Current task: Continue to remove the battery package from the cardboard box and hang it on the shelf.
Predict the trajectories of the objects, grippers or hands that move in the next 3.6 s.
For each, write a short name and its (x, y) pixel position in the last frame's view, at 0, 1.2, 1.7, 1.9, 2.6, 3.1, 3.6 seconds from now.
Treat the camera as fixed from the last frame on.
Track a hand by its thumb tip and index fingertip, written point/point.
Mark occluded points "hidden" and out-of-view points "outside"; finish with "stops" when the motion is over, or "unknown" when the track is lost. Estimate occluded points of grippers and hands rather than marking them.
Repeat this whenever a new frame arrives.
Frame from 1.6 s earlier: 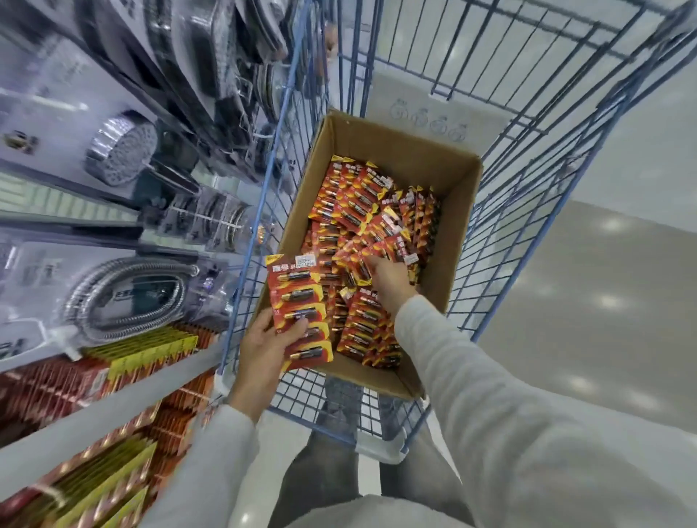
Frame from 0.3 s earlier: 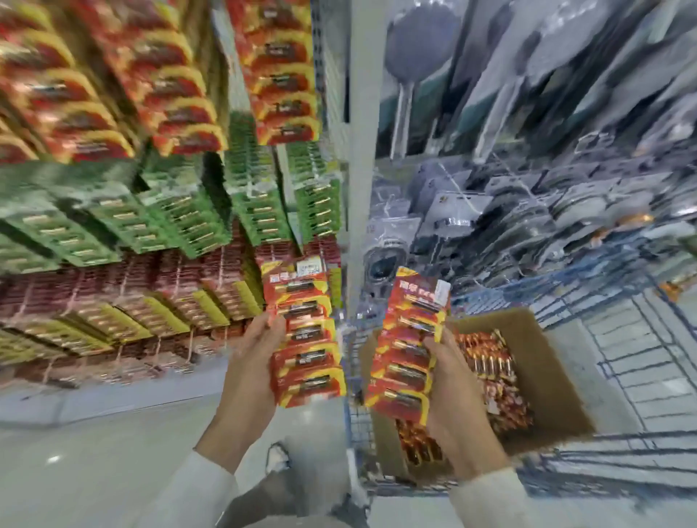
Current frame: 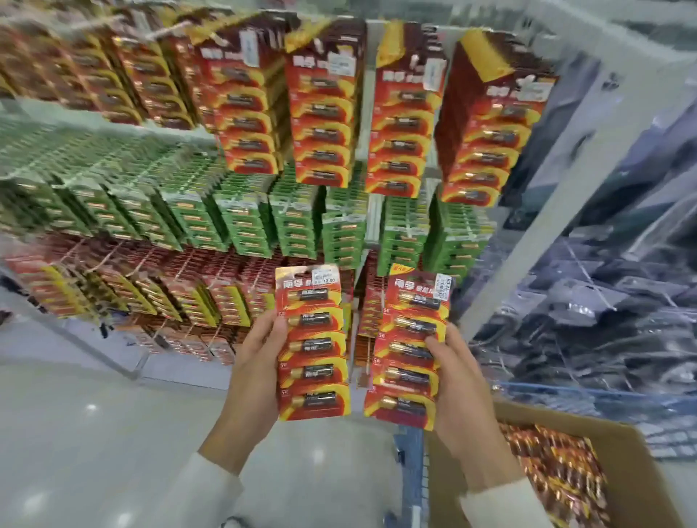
red and yellow battery pack: (311, 342) outside outside outside outside outside outside
red and yellow battery pack: (408, 346) outside (3, 148) (7, 153) outside outside outside
left hand: (283, 317)/(297, 310) outside outside outside outside outside outside
right hand: (424, 338)/(418, 317) (10, 135)/(6, 124) (13, 139)/(3, 124) (15, 144)/(13, 131) outside outside (9, 59)/outside

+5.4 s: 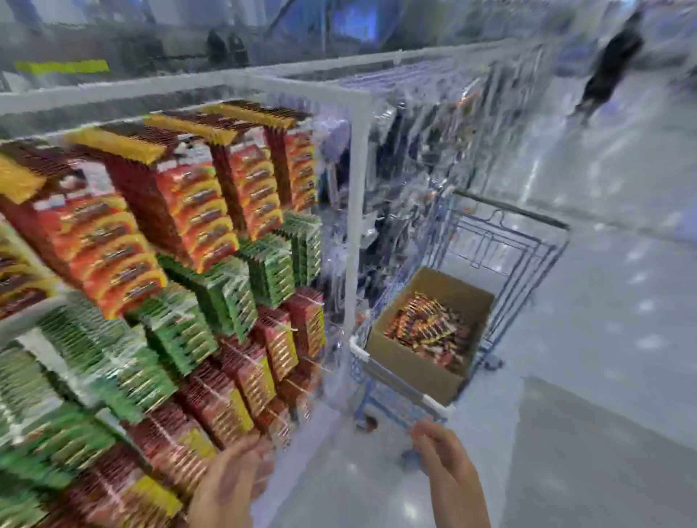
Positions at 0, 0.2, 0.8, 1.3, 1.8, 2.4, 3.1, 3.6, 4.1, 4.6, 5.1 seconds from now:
red and yellow battery pack: hidden hidden hidden (433, 346) (430, 354) (423, 321) (412, 337) (413, 329) (416, 299) (361, 320) outside
red and yellow battery pack: hidden hidden hidden hidden hidden (447, 317) (424, 358) (429, 336) (460, 273) (401, 287) (263, 399)
right hand: (411, 446)/(405, 437) (476, 442)/(473, 435) (515, 347)/(514, 345) (510, 321)/(506, 318) (503, 327)/(500, 323) (465, 323)/(463, 325) (427, 349)/(436, 347) (435, 328)/(434, 335) (467, 255)/(459, 259) (406, 254)/(391, 264) (254, 364)/(243, 366)

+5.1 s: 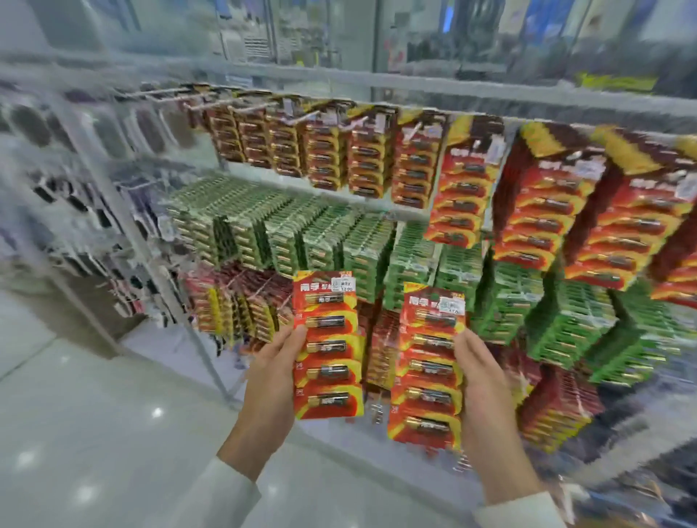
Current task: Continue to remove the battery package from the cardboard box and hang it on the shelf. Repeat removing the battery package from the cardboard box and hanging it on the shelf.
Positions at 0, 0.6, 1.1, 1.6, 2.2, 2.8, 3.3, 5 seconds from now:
red and yellow battery pack: (327, 344) (213, 245) (189, 179) (182, 148) (222, 139) (240, 136) (241, 134) hidden
red and yellow battery pack: (429, 365) (288, 250) (261, 219) (261, 216) (239, 180) (243, 166) (280, 155) hidden
left hand: (295, 323)/(310, 323) (187, 227)/(206, 231) (166, 163)/(184, 168) (166, 134)/(178, 136) (207, 124)/(221, 131) (225, 120)/(236, 125) (228, 121)/(239, 125) (425, 436)/(432, 452)
right hand: (448, 336)/(442, 329) (285, 203)/(298, 209) (258, 173)/(270, 185) (261, 187)/(266, 186) (238, 146)/(242, 144) (239, 125)/(252, 121) (276, 123)/(283, 129) outside

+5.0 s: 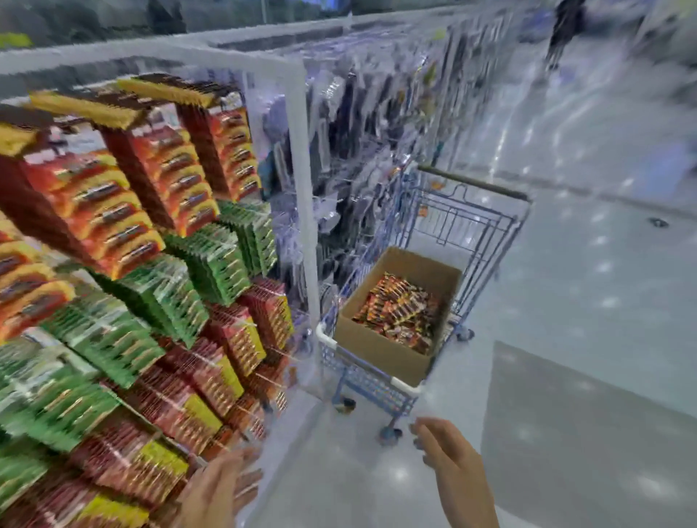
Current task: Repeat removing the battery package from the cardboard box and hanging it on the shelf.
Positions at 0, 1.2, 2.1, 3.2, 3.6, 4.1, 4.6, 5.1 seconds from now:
red and yellow battery pack: hidden (416, 278) (401, 300) (366, 302) (367, 281) (367, 257) (307, 305) outside
red and yellow battery pack: hidden hidden hidden (394, 310) (404, 291) (414, 245) (345, 263) (180, 430)
left hand: (259, 445)/(275, 442) (405, 280)/(404, 281) (395, 307)/(390, 305) (372, 302)/(358, 310) (371, 287)/(363, 284) (373, 265)/(358, 255) (292, 314)/(267, 319) outside
right hand: (419, 435)/(415, 432) (456, 292)/(452, 292) (443, 299)/(440, 299) (391, 311)/(397, 316) (401, 287)/(402, 296) (415, 253)/(412, 247) (354, 258)/(333, 261) (190, 414)/(155, 403)

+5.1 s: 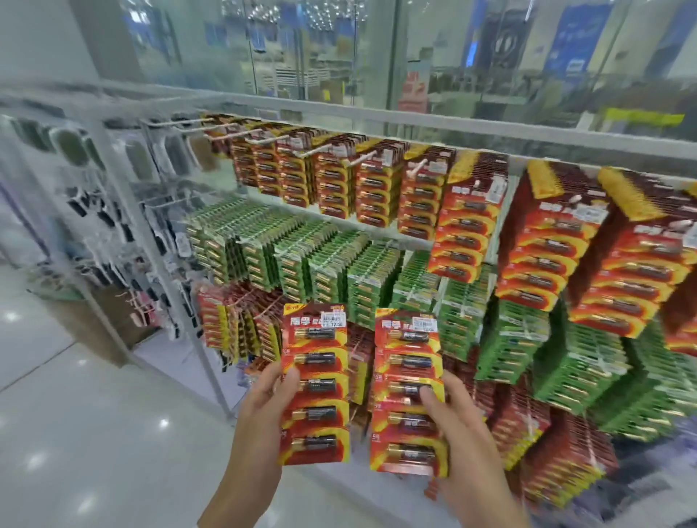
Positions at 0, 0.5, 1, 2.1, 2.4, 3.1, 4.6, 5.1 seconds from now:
red and yellow battery pack: (315, 383) (191, 311) (170, 224) (202, 154) (223, 150) (228, 153) hidden hidden
red and yellow battery pack: (408, 392) (286, 318) (235, 236) (198, 187) (199, 175) (248, 165) hidden hidden
left hand: (299, 371)/(304, 359) (176, 296)/(194, 298) (161, 217)/(177, 220) (199, 146)/(208, 151) (218, 141)/(231, 149) (222, 145)/(233, 151) unknown
right hand: (420, 393)/(422, 367) (291, 289)/(301, 301) (246, 221)/(244, 219) (213, 179)/(206, 174) (212, 167)/(209, 164) (256, 156)/(254, 164) outside outside

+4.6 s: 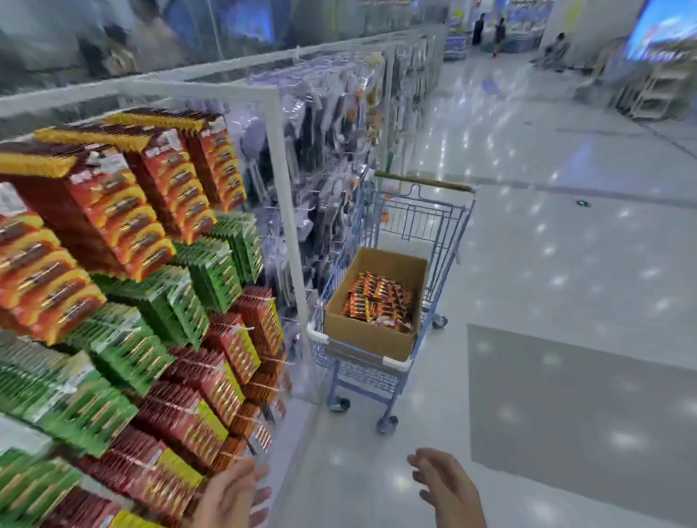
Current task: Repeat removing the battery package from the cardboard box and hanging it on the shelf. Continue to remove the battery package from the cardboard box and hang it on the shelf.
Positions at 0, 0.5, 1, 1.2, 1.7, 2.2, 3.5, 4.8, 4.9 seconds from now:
red and yellow battery pack: hidden hidden (359, 306) (359, 306) (359, 306) (360, 302) (361, 289) (312, 287) (299, 302)
red and yellow battery pack: hidden hidden hidden hidden hidden hidden (401, 280) (336, 250) (323, 259)
right hand: (406, 459)/(409, 459) (451, 395)/(448, 390) (434, 288)/(431, 286) (425, 272)/(424, 271) (422, 252)/(420, 251) (408, 266)/(407, 269) (397, 286)/(399, 292) (341, 234)/(331, 242) (323, 246)/(312, 253)

